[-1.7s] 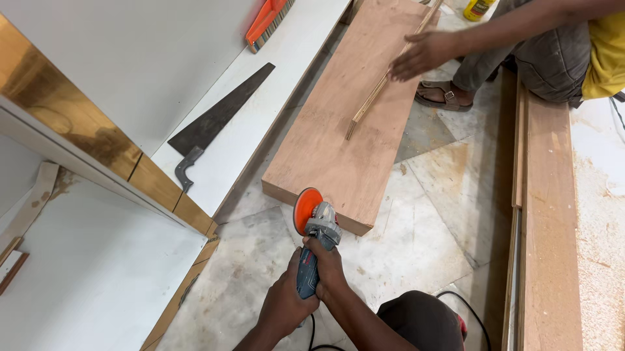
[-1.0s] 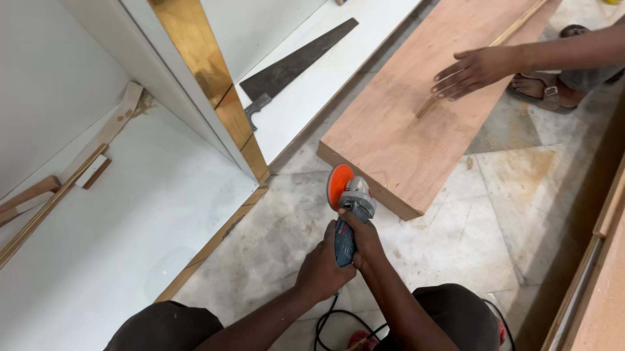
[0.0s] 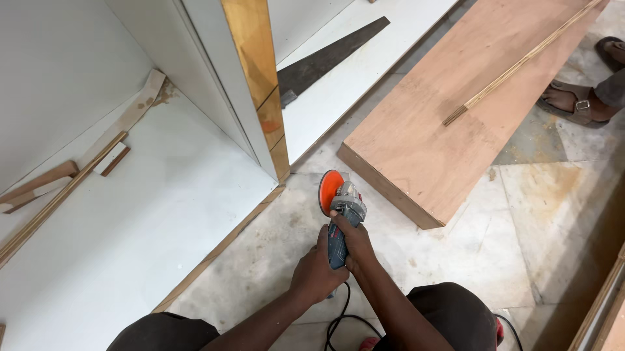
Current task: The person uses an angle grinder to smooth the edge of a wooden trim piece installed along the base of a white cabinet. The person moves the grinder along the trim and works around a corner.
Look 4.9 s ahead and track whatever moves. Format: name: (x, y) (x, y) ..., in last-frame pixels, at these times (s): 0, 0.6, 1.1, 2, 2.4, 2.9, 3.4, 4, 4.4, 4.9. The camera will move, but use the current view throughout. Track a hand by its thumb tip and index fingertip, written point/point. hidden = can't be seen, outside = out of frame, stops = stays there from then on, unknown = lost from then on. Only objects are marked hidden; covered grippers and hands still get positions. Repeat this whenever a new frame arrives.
blue angle grinder with orange disc: (344, 214) (316, 208) (313, 208) (323, 216) (318, 218) (317, 211) (324, 211) (332, 208) stops
left hand: (346, 272)/(320, 226) (324, 264)/(296, 221) (322, 264)/(294, 221) (330, 271)/(303, 227) (331, 264)/(301, 229) (335, 253)/(303, 220) (330, 263)/(308, 217) (333, 268)/(312, 218) (340, 270)/(316, 224) (341, 271)/(318, 225)
right hand: (334, 213)/(334, 219) (304, 212)/(305, 216) (303, 213)/(303, 217) (313, 219)/(314, 224) (309, 224)/(310, 227) (309, 214)/(309, 219) (318, 210)/(314, 216) (325, 203)/(323, 213) (325, 205)/(321, 217) (331, 206)/(324, 217)

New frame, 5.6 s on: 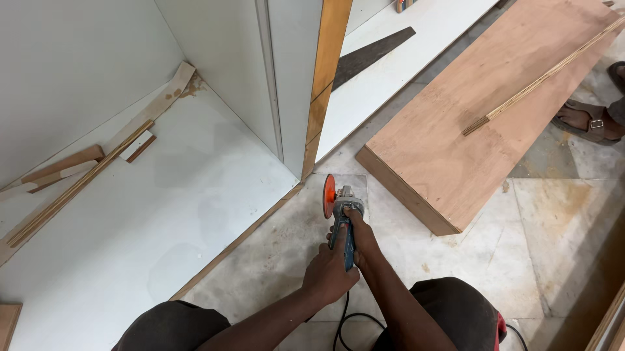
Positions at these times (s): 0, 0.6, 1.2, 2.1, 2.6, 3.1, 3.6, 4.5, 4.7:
blue angle grinder with orange disc: (346, 214) (348, 211) (322, 247) (234, 320) (250, 306) (303, 295) (294, 273) (258, 288) (258, 292)
left hand: (353, 272)/(338, 225) (349, 271)/(335, 223) (346, 306)/(302, 266) outside/(230, 347) outside/(239, 326) outside/(285, 311) (330, 346)/(283, 292) (299, 350)/(248, 310) outside/(256, 313)
right hand: (348, 210)/(337, 219) (337, 209)/(336, 218) (317, 241)/(313, 246) (223, 333)/(245, 315) (237, 312)/(255, 310) (291, 301)/(306, 299) (281, 282)/(310, 279) (245, 297)/(279, 290) (249, 303)/(279, 289)

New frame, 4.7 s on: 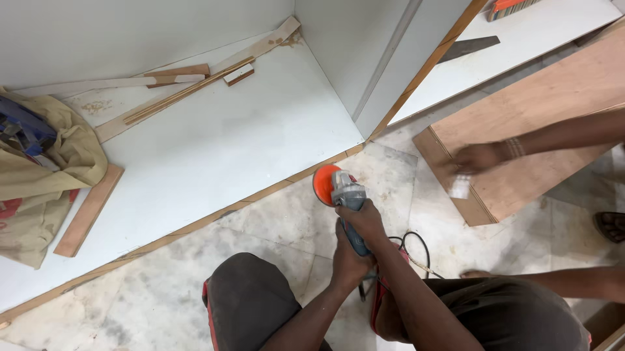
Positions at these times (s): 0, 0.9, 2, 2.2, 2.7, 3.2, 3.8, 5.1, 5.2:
blue angle grinder with orange disc: (349, 203) (344, 219) (335, 214) (336, 214) (335, 212) (330, 208) (331, 213) (320, 197) (318, 198)
left hand: (382, 255)/(343, 217) (349, 224)/(348, 221) (342, 218)/(339, 216) (343, 219)/(340, 216) (338, 218)/(339, 209) (334, 214)/(335, 208) (347, 216)/(340, 215) (336, 199)/(327, 201) (334, 200)/(324, 203)
right hand: (339, 208)/(355, 210) (332, 228)/(357, 225) (324, 224)/(347, 220) (325, 223)/(348, 219) (334, 219)/(348, 216) (330, 221)/(344, 213) (329, 234)/(344, 224) (320, 217)/(331, 209) (318, 217)/(329, 209)

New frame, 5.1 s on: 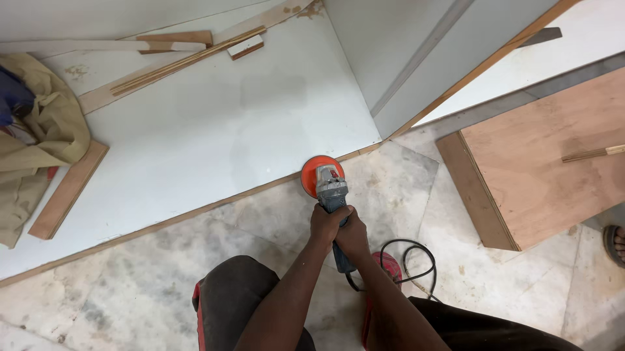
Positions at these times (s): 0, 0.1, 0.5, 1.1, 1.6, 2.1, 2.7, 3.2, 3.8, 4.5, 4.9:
blue angle grinder with orange disc: (332, 200) (330, 200) (317, 201) (297, 205) (263, 226) (251, 236) (225, 236) (233, 235) (259, 227) (292, 218) (306, 214)
left hand: (349, 207)/(338, 205) (347, 207)/(336, 206) (334, 208)/(325, 207) (314, 211)/(309, 211) (281, 231)/(278, 228) (266, 241)/(262, 237) (240, 235)/(237, 234) (248, 235)/(246, 235) (274, 229)/(271, 228) (308, 221)/(303, 221) (322, 219)/(314, 219)
right hand: (329, 222)/(342, 212) (327, 222)/(340, 212) (315, 223)/(327, 213) (297, 229)/(310, 216) (268, 254)/(283, 233) (257, 265)/(271, 241) (236, 262)/(247, 238) (241, 261)/(252, 238) (265, 251)/(276, 232) (295, 243)/(306, 226) (307, 241)/(320, 225)

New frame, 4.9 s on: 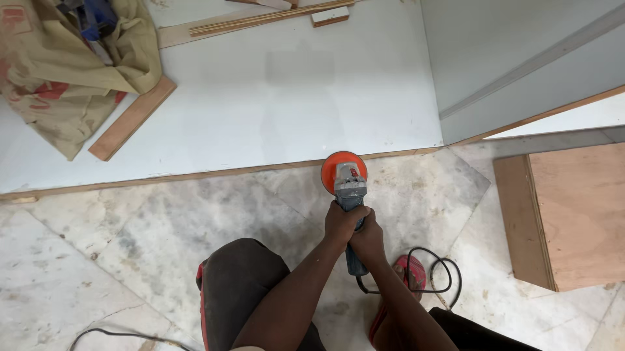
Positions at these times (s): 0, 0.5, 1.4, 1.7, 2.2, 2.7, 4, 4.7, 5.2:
blue angle grinder with orange disc: (350, 199) (381, 211) (386, 213) (383, 211) (379, 211) (353, 204) (326, 201) (349, 203) (366, 204)
left hand: (367, 208)/(357, 205) (392, 223)/(379, 213) (371, 207)/(386, 214) (367, 207)/(385, 216) (362, 199)/(384, 207) (349, 202)/(360, 207) (342, 205)/(338, 205) (366, 209)/(358, 208) (384, 211)/(371, 212)
right hand: (345, 225)/(359, 212) (366, 237)/(382, 224) (372, 237)/(382, 224) (371, 238)/(381, 222) (365, 240)/(379, 225) (347, 230)/(361, 214) (330, 228)/(342, 213) (350, 232)/(363, 217) (364, 232)/(378, 218)

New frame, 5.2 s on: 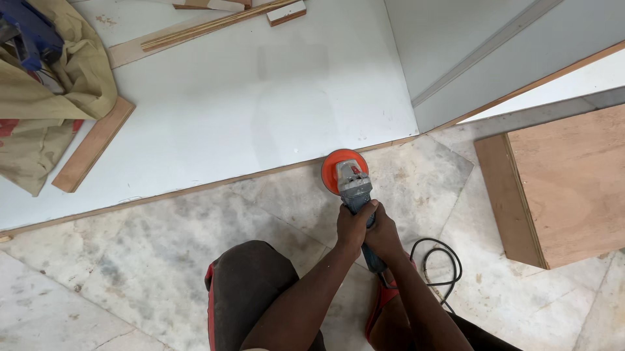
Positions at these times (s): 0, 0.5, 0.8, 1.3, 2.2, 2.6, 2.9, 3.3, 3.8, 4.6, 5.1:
blue angle grinder with orange disc: (355, 196) (335, 196) (323, 197) (337, 198) (368, 202) (397, 214) (428, 206) (460, 200) (463, 179) (463, 165) (455, 162)
left hand: (373, 202)/(361, 203) (353, 202)/(344, 201) (341, 201)/(335, 200) (354, 202)/(346, 203) (387, 213)/(370, 209) (420, 226)/(401, 220) (449, 221)/(428, 212) (477, 222)/(449, 203) (472, 202)/(447, 171) (476, 189)/(452, 161) (469, 185)/(443, 158)
right hand: (356, 223)/(369, 207) (340, 225)/(351, 206) (332, 224)/(341, 206) (342, 224)/(353, 209) (363, 231)/(378, 214) (389, 242)/(403, 224) (413, 227)/(425, 215) (447, 208)/(439, 206) (458, 181)/(445, 179) (462, 164)/(449, 165) (453, 161)/(441, 163)

